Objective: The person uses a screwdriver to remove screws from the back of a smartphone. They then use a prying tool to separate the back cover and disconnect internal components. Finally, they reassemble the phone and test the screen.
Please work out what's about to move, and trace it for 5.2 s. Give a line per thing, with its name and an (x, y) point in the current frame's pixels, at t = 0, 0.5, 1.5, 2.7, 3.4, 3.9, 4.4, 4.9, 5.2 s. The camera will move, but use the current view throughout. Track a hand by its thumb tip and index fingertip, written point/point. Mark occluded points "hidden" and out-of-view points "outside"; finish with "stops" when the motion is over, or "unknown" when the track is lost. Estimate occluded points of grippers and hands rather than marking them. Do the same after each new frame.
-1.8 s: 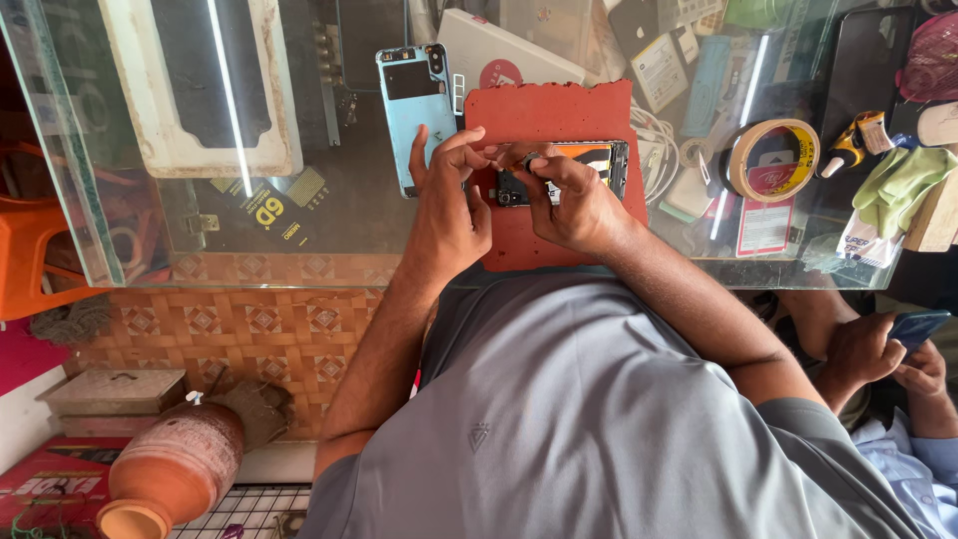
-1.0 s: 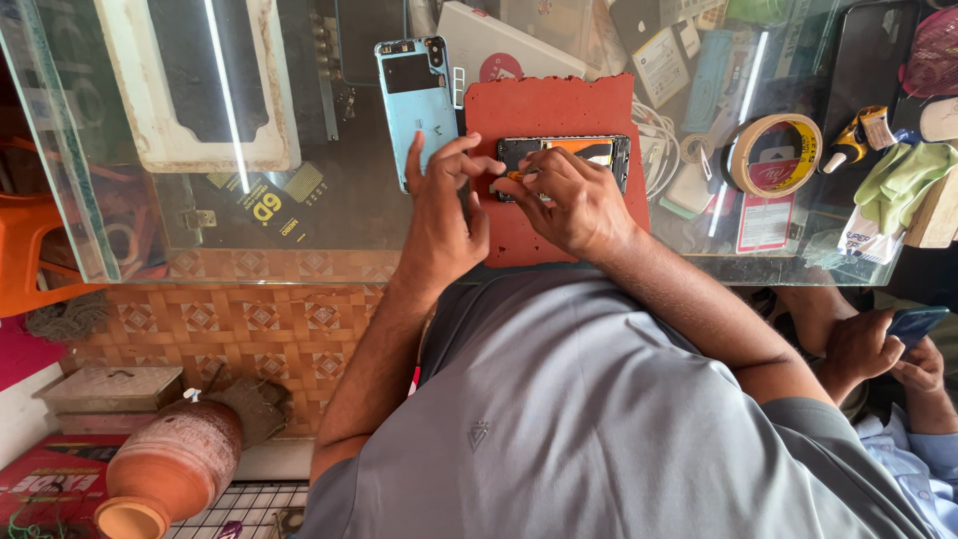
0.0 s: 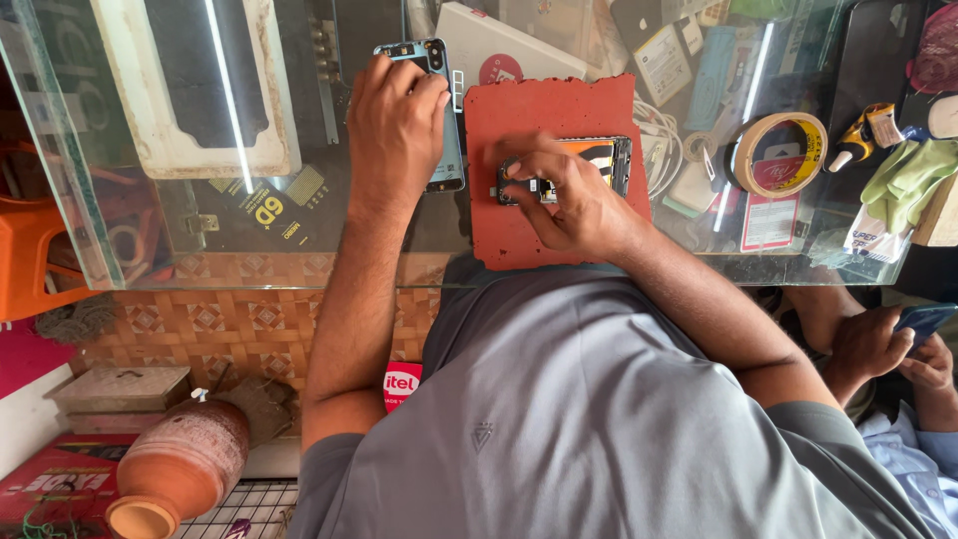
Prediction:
black smartphone with exposed battery: (566, 169) (566, 169) (566, 169) (566, 165) (565, 167) (565, 167) (578, 161) (605, 161) (605, 154)
orange precision screwdriver: (516, 168) (525, 167) (595, 153) (562, 132) (567, 136) (559, 138) (562, 124) (588, 118) (602, 108)
left hand: (444, 91)/(438, 88) (435, 88)/(430, 84) (511, 171)/(494, 152) (513, 159)/(520, 115) (413, 126)/(420, 102) (448, 126)/(443, 111) (545, 200)/(530, 150) (573, 195)/(554, 151) (574, 184)/(564, 140)
right hand: (516, 195)/(529, 173) (500, 189)/(532, 165) (570, 165)/(644, 152) (564, 144)/(579, 135) (535, 157)/(584, 123) (528, 142)/(568, 124) (552, 139)/(573, 108) (576, 138)/(597, 111) (591, 125)/(621, 99)

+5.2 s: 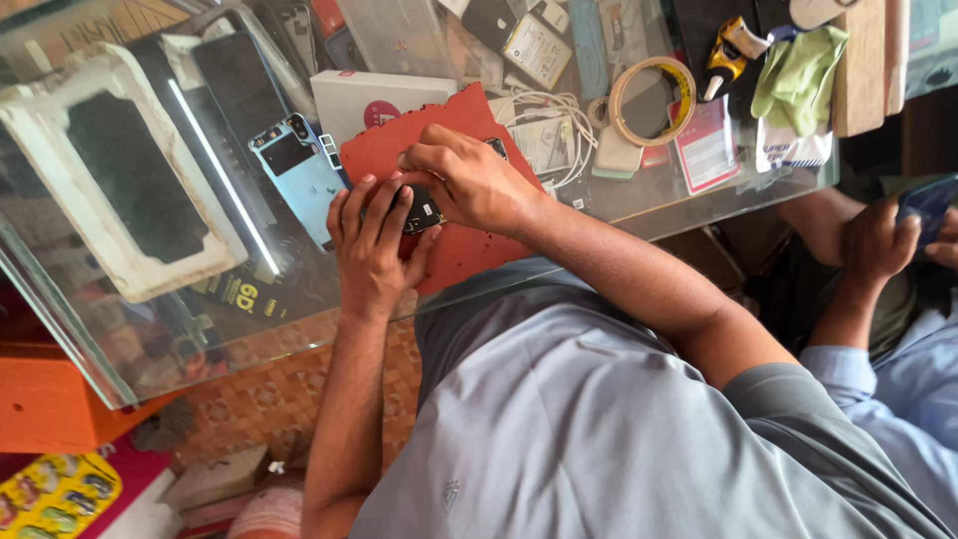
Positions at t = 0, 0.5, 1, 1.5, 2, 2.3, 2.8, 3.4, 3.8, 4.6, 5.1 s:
orange precision screwdriver: (404, 162) (409, 163) (454, 158) (561, 164) (572, 182) (534, 248) (521, 257) (474, 262) (434, 234) (385, 193) (367, 171)
left hand: (437, 223)/(409, 190) (421, 228)/(396, 196) (294, 154)/(288, 156) (299, 139)/(284, 148) (361, 210)/(332, 193) (448, 238)/(412, 228) (471, 245)/(433, 232) (444, 254)/(408, 249) (423, 233)/(387, 236) (379, 231)/(345, 205) (369, 219)/(332, 190)
right hand: (410, 176)/(409, 152) (408, 183)/(415, 160) (446, 179)/(476, 151) (543, 171)/(600, 157) (552, 192)/(627, 177) (511, 252)/(572, 254) (503, 261)/(563, 266) (466, 262)/(490, 261) (443, 242)/(442, 237) (404, 201)/(387, 189) (382, 175)/(372, 165)

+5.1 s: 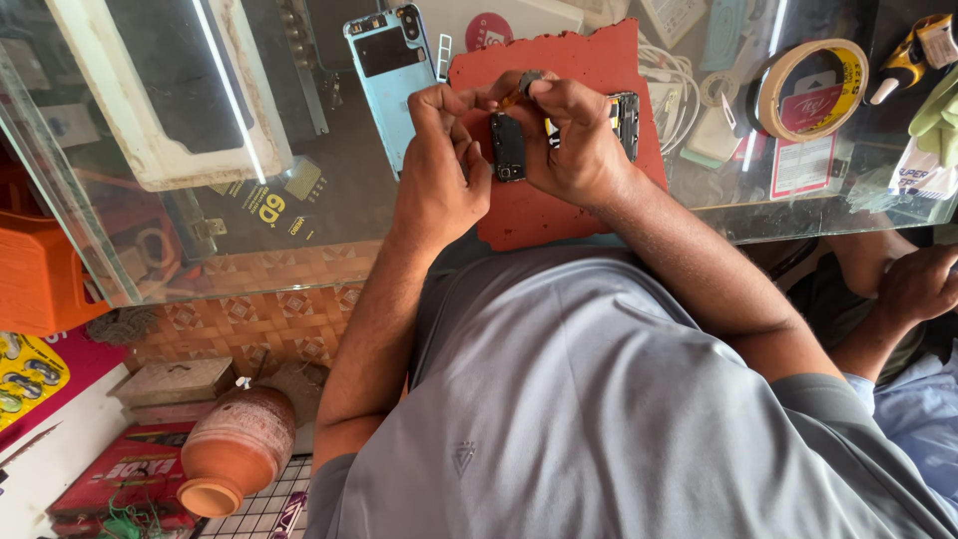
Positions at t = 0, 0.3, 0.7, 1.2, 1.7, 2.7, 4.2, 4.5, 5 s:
orange precision screwdriver: (515, 96) (509, 104) (509, 111) (492, 105) (496, 106) (507, 109) (645, 114) (669, 136) (627, 180)
light blue phone back cover: (395, 88) (395, 88) (395, 88) (403, 88) (403, 91) (392, 110) stops
left hand: (475, 152)/(455, 108) (473, 156)/(454, 117) (479, 152)/(456, 112) (513, 165)/(456, 98) (513, 164)/(452, 98) (507, 166)/(464, 104) (421, 122)/(411, 123) (437, 130)/(420, 129) (520, 188)/(512, 179)
right hand: (519, 105)/(538, 91) (515, 115)/(527, 99) (489, 128)/(513, 97) (494, 115)/(503, 98) (496, 113)/(506, 88) (491, 135)/(519, 101) (606, 131)/(697, 106) (628, 149)/(731, 126) (593, 192)/(688, 175)

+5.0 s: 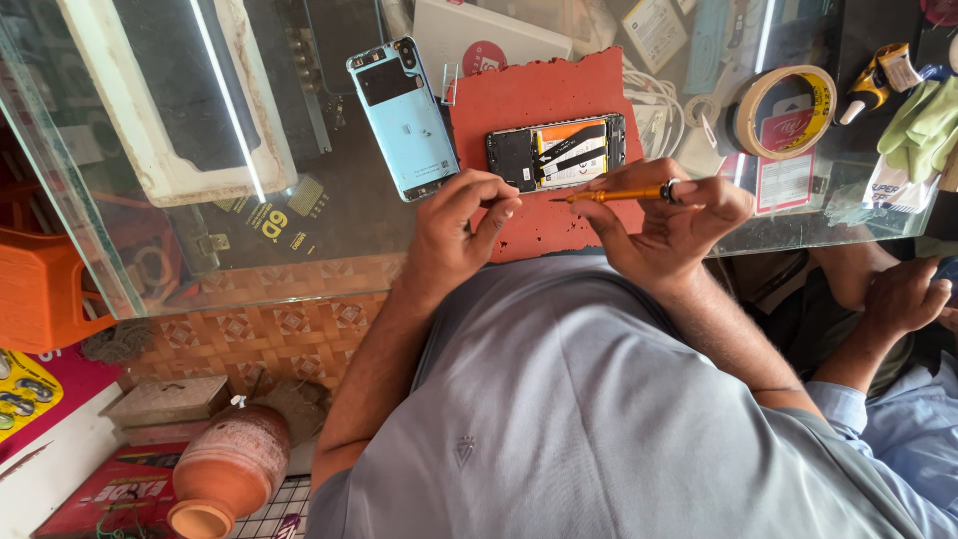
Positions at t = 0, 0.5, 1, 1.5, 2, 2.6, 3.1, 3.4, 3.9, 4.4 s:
orange precision screwdriver: (617, 193) (595, 223) (576, 222) (550, 191) (557, 154) (550, 156) (554, 151) (548, 149) (554, 144) (542, 150)
left hand: (516, 201)/(508, 192) (539, 216)/(522, 206) (538, 211)/(521, 206) (541, 195)/(523, 176) (491, 179)/(521, 154) (492, 183)/(518, 160) (540, 200)/(516, 149) (540, 202)/(520, 154) (392, 147)/(397, 127) (430, 143)/(426, 138)
right hand: (585, 205)/(672, 188) (558, 230)/(649, 227) (554, 226)/(605, 223) (555, 194)/(570, 194) (553, 163)/(574, 149) (554, 163)/(570, 152) (525, 163)/(565, 141) (527, 163)/(554, 147) (537, 152)/(567, 132) (523, 177)/(558, 144)

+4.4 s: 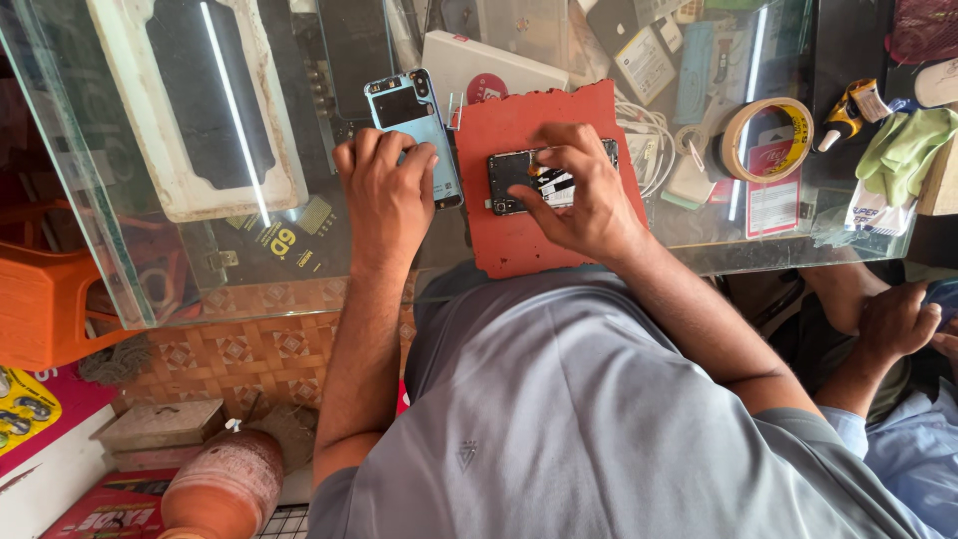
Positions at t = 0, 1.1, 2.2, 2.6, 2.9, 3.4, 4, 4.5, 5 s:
orange precision screwdriver: (539, 163) (689, 147) (654, 197) (667, 153) (666, 149) stops
left hand: (434, 157)/(430, 152) (523, 198)/(503, 181) (589, 203)/(575, 183) (592, 169)/(609, 137) (583, 174)/(604, 139) (546, 160)/(561, 138) (576, 208)/(578, 159) stops
right hand: (522, 188)/(554, 157) (667, 159)/(746, 150) (618, 209)/(676, 210) (646, 166)/(683, 157) (642, 167)/(682, 154) (623, 152)/(675, 137) (631, 157)/(675, 137) (632, 160)/(677, 148) (614, 157)/(681, 136)

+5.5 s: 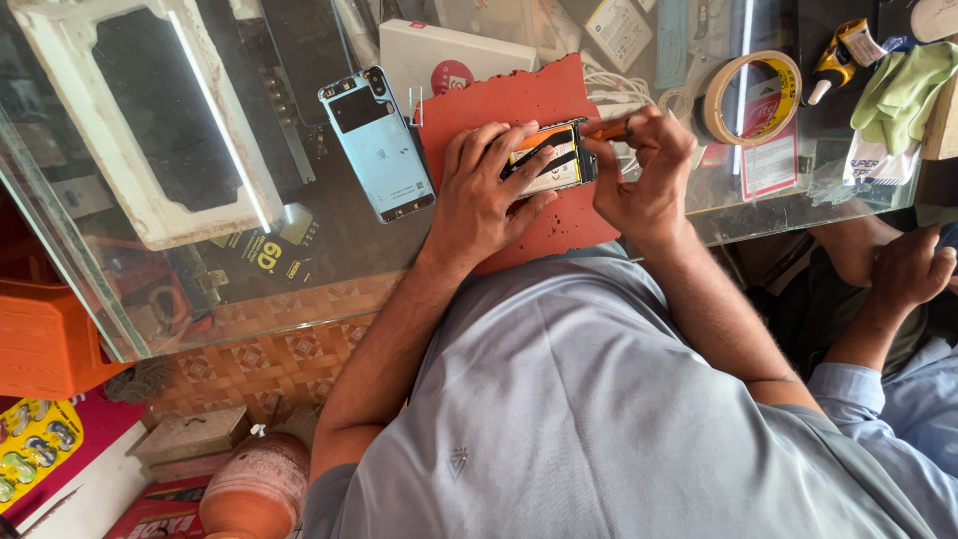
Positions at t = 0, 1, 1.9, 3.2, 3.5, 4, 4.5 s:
black smartphone with exposed battery: (531, 160) (530, 167) (507, 176) (519, 162) (519, 163) (541, 171) (526, 182)
orange precision screwdriver: (612, 132) (658, 93) stops
left hand: (556, 197)/(550, 148) (504, 205)/(498, 132) (508, 156)/(484, 132) (486, 117)/(498, 106) (504, 122)/(493, 105) (493, 122)/(523, 101) (545, 142)/(508, 114)
right hand: (589, 143)/(635, 121) (600, 162)/(595, 120) (550, 171)/(550, 176) (577, 166)/(552, 164) (555, 185)/(553, 160) (603, 125)/(552, 150) (572, 170)/(570, 184)

